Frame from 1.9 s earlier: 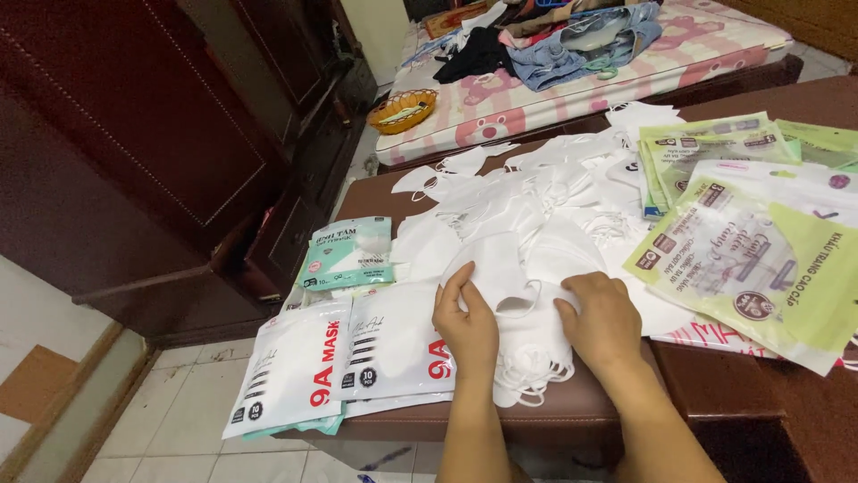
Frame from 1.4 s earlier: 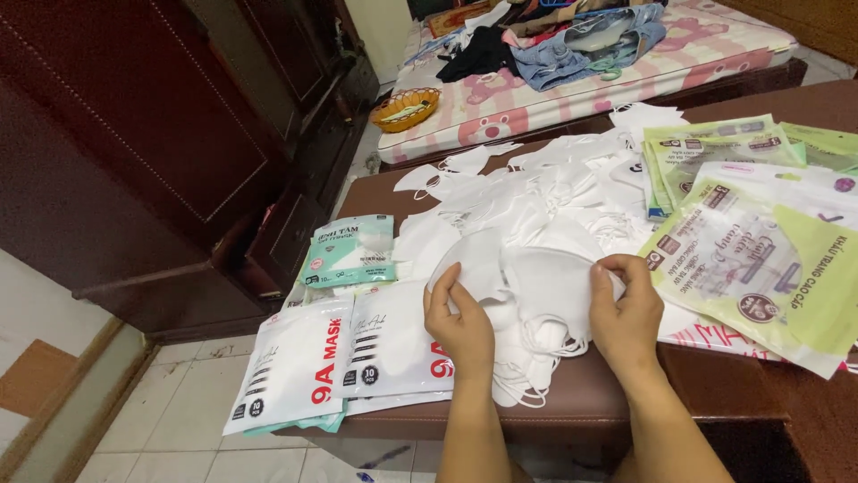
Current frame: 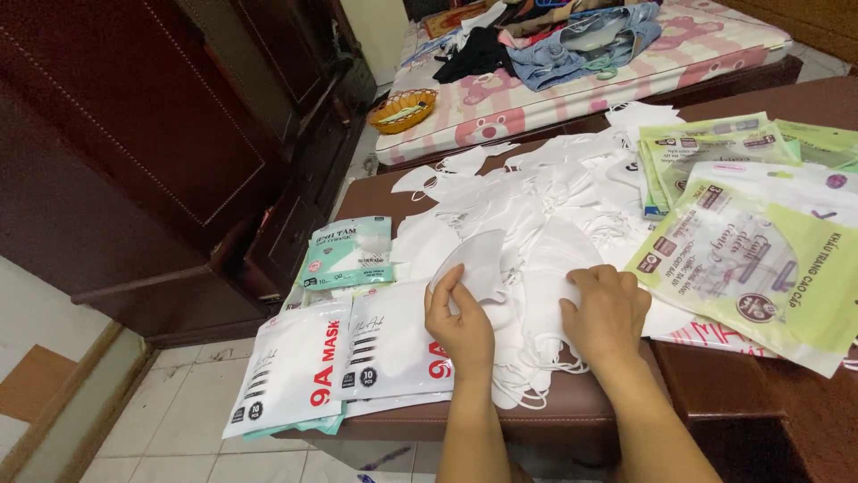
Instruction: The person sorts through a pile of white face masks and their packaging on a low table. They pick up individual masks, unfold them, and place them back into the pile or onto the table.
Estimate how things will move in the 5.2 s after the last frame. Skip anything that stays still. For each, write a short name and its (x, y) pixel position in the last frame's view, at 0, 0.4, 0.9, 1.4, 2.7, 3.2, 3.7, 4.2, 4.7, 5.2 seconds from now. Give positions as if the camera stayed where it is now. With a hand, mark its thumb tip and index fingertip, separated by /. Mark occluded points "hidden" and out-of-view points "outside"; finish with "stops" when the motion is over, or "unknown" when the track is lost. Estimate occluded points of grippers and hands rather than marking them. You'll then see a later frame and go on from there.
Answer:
stack of white face masks: (475, 271) (476, 272) (473, 272) (480, 274) (491, 289) (482, 281) (529, 320) (473, 277) stops
white face mask: hidden hidden hidden hidden (559, 279) (551, 290) (537, 311) hidden hidden hidden
left hand: (453, 288)/(460, 270) (455, 288)/(461, 269) (454, 288)/(460, 270) (459, 287)/(465, 270) (465, 286)/(412, 256) (455, 290)/(463, 273) (525, 288)/(531, 296) (441, 286)/(397, 264) (447, 291)/(451, 273) (446, 291)/(452, 273)
right hand: (567, 305)/(574, 283) (567, 305)/(574, 282) (578, 295)/(579, 285) (562, 316)/(568, 286) (561, 313)/(569, 281) (559, 311)/(563, 297) (536, 307)/(548, 285) (538, 314)/(546, 281) (545, 307)/(542, 297) (533, 318)/(542, 292)

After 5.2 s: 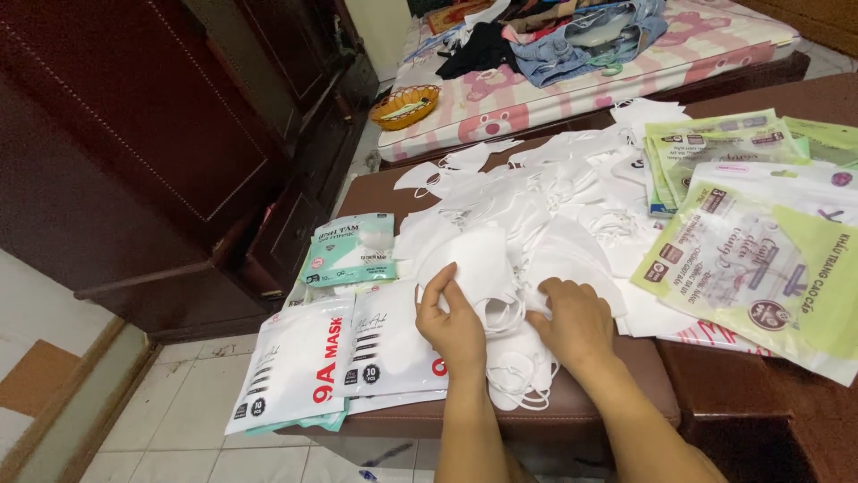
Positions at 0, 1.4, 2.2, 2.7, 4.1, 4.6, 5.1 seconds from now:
stack of white face masks: (476, 268) (476, 274) (485, 279) (538, 306) (527, 329) (484, 296) (451, 270)
white face mask: hidden (557, 275) (609, 257) (539, 298) hidden hidden hidden
white face mask: hidden hidden hidden hidden hidden (571, 269) (539, 250)
left hand: (449, 286)/(455, 268) (444, 275)/(437, 265) (455, 274)/(452, 262) (507, 272)/(503, 266) (508, 286)/(499, 278) unknown
right hand: (537, 313)/(545, 287) (547, 322)/(555, 291) (658, 262)/(673, 258) (569, 270)/(573, 268) (564, 283)/(564, 284) (546, 326)/(539, 302) (580, 270)/(581, 260)

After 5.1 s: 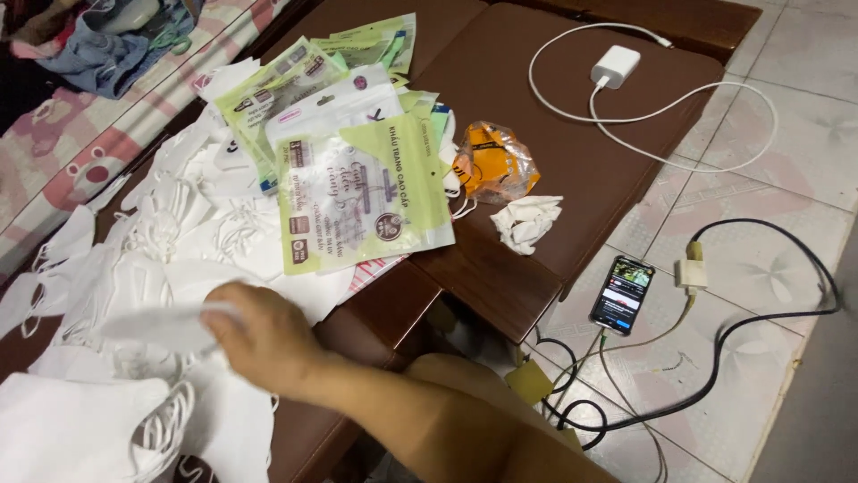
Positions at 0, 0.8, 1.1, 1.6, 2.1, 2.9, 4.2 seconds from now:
stack of white face masks: (83, 429) (142, 432) (151, 425) (119, 439) (69, 456) (154, 437) (107, 408)
white face mask: (168, 322) (245, 356) (219, 390) hidden hidden hidden hidden
white face mask: hidden hidden hidden (238, 478) (224, 468) (156, 449) hidden
left hand: (178, 427)/(171, 423) (26, 473)/(51, 457) (54, 449)/(80, 431) (31, 481)/(2, 477) outside (68, 460)/(48, 421) (118, 430)/(101, 410)
right hand: (215, 316)/(213, 301) (186, 347)/(187, 341) (182, 348)/(183, 350) (197, 341)/(203, 335) (232, 400)/(222, 363) (181, 378)/(197, 350) (240, 318)/(230, 315)

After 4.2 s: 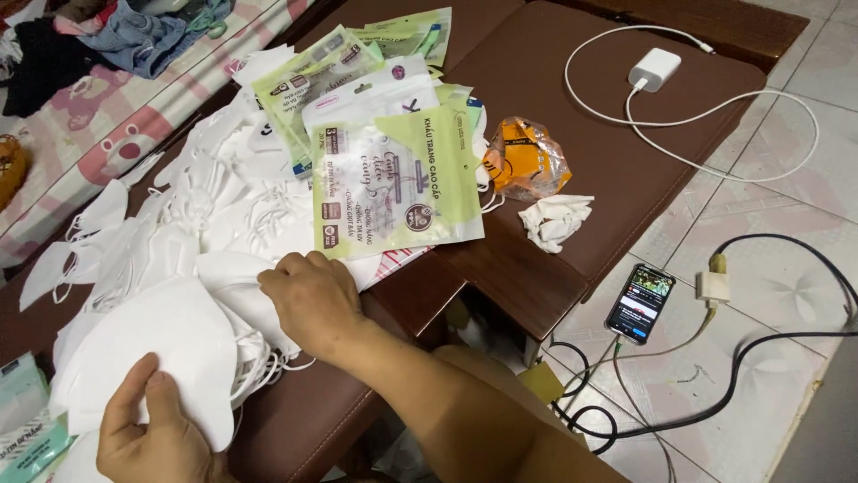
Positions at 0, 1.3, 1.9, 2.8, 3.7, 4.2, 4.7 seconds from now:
stack of white face masks: (154, 360) (162, 365) (148, 373) (161, 385) (156, 378) (213, 379) (182, 374)
white face mask: (248, 288) (248, 288) (244, 302) (227, 329) hidden hidden hidden
white face mask: hidden hidden hidden hidden (265, 340) (225, 362) hidden
left hand: (163, 380)/(149, 361) (147, 374)/(134, 363) (149, 380)/(99, 375) (134, 390)/(126, 372) (119, 388)/(115, 384) (151, 374)/(196, 368) (137, 379)/(152, 374)
right hand: (274, 289)/(265, 286) (261, 308)/(249, 246) (264, 326)/(267, 300) (248, 287)/(248, 278) (263, 312)/(263, 301) (238, 318)/(235, 306) (304, 310)/(290, 270)

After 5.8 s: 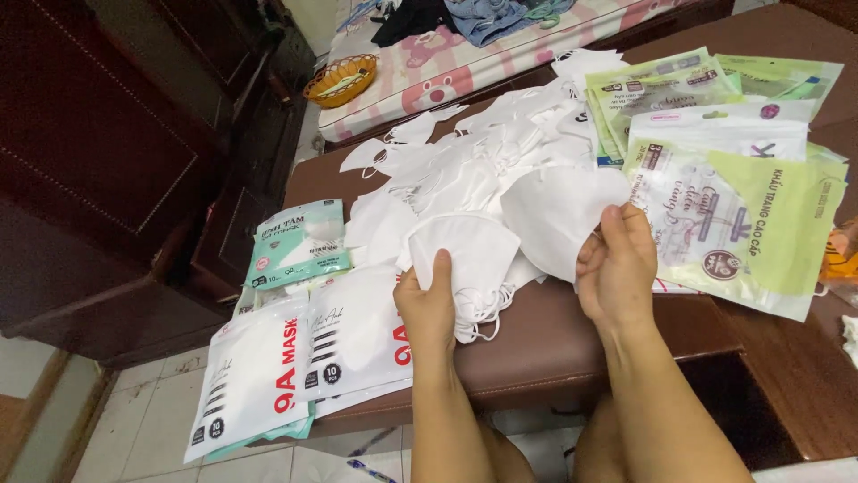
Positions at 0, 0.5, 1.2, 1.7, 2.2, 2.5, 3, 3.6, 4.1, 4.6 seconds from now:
stack of white face masks: (463, 262) (465, 261) (468, 274) (459, 260) (455, 253) (464, 249) (476, 268) (435, 250) (456, 243) hidden
white face mask: (560, 215) (553, 225) (481, 274) hidden hidden hidden hidden hidden hidden hidden
white face mask: hidden hidden hidden hidden (507, 238) (542, 205) (510, 206) (450, 249) hidden hidden
left hand: (451, 249)/(448, 249) (451, 248)/(452, 252) (457, 246)/(461, 249) (431, 242)/(430, 242) (439, 249)/(425, 233) (450, 250)/(435, 230) (476, 248)/(470, 240) (459, 262)/(439, 248) (440, 250)/(436, 221) unknown
right hand: (613, 209)/(609, 213) (547, 239)/(555, 237) (480, 301)/(479, 263) (516, 285)/(514, 255) (512, 274)/(511, 271) (572, 231)/(572, 219) (552, 223)/(551, 216) (497, 282)/(496, 269) (480, 296)/(477, 249) (502, 278)/(497, 244)

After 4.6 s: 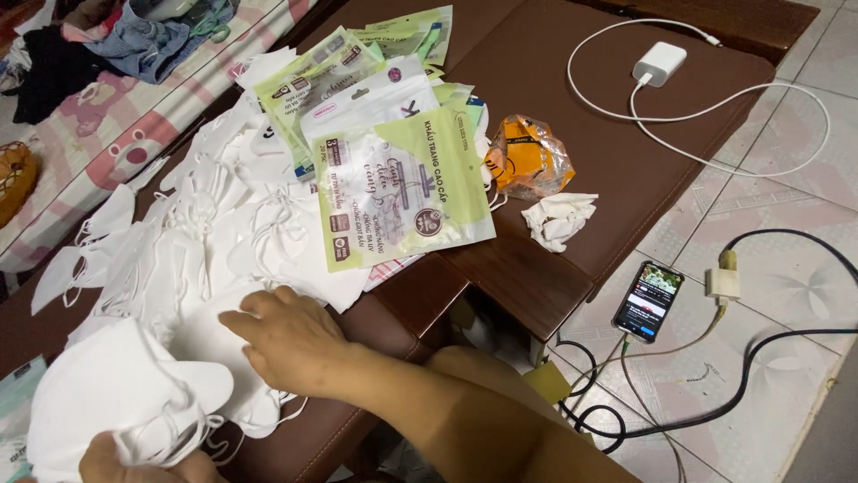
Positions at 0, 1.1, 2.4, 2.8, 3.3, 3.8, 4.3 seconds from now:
stack of white face masks: hidden (90, 408) (123, 386) (93, 408) (84, 412) (172, 373) (123, 388)
white face mask: (228, 335) (205, 313) hidden hidden hidden hidden hidden
white face mask: hidden hidden (239, 343) (204, 282) (188, 289) (190, 366) hidden
right hand: (255, 353)/(227, 323) (242, 303)/(240, 288) (289, 360)/(258, 349) (253, 300)/(236, 271) (251, 301)/(245, 263) (220, 360)/(199, 351) (282, 356)/(260, 351)

